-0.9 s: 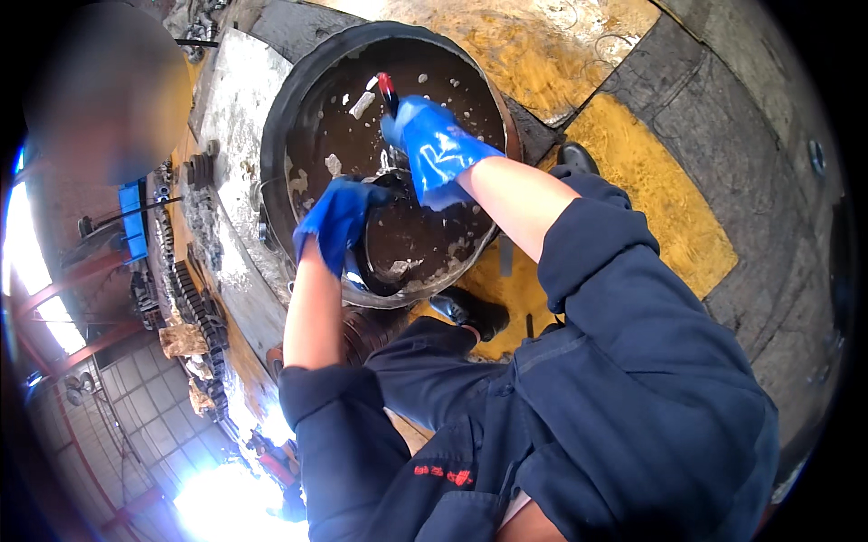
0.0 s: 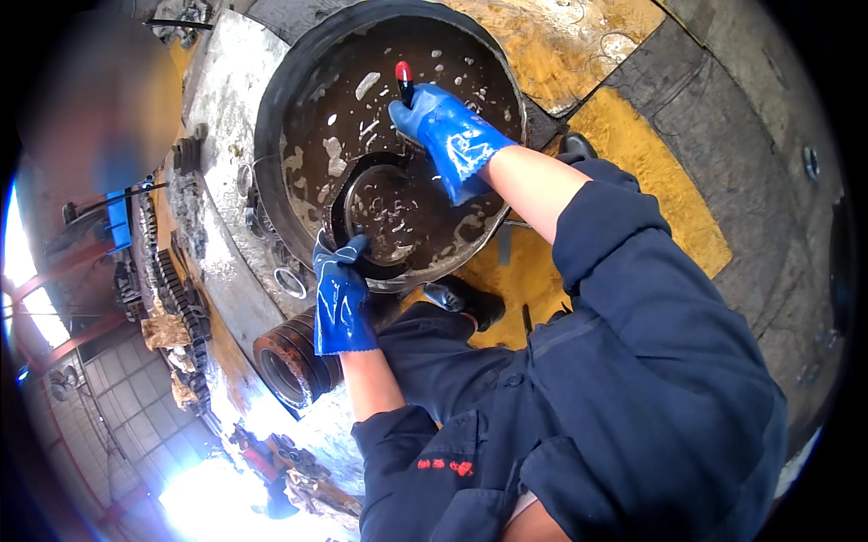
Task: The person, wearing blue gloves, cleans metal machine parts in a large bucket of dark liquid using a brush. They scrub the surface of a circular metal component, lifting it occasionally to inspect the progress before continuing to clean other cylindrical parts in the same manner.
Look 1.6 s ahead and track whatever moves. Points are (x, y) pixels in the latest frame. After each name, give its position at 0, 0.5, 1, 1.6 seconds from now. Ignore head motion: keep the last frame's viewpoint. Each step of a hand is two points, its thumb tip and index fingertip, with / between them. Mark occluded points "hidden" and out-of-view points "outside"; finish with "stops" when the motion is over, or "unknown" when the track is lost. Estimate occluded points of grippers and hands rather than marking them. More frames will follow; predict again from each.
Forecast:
brush with red-tipped black handle: (407, 98) (351, 162) (414, 138) (408, 203)
left hand: (362, 236)/(344, 218) (355, 232)/(346, 219) (345, 219)/(347, 212) (325, 231)/(342, 213)
right hand: (396, 109)/(406, 111) (339, 174)/(345, 176) (401, 155)/(415, 151) (409, 219)/(408, 202)

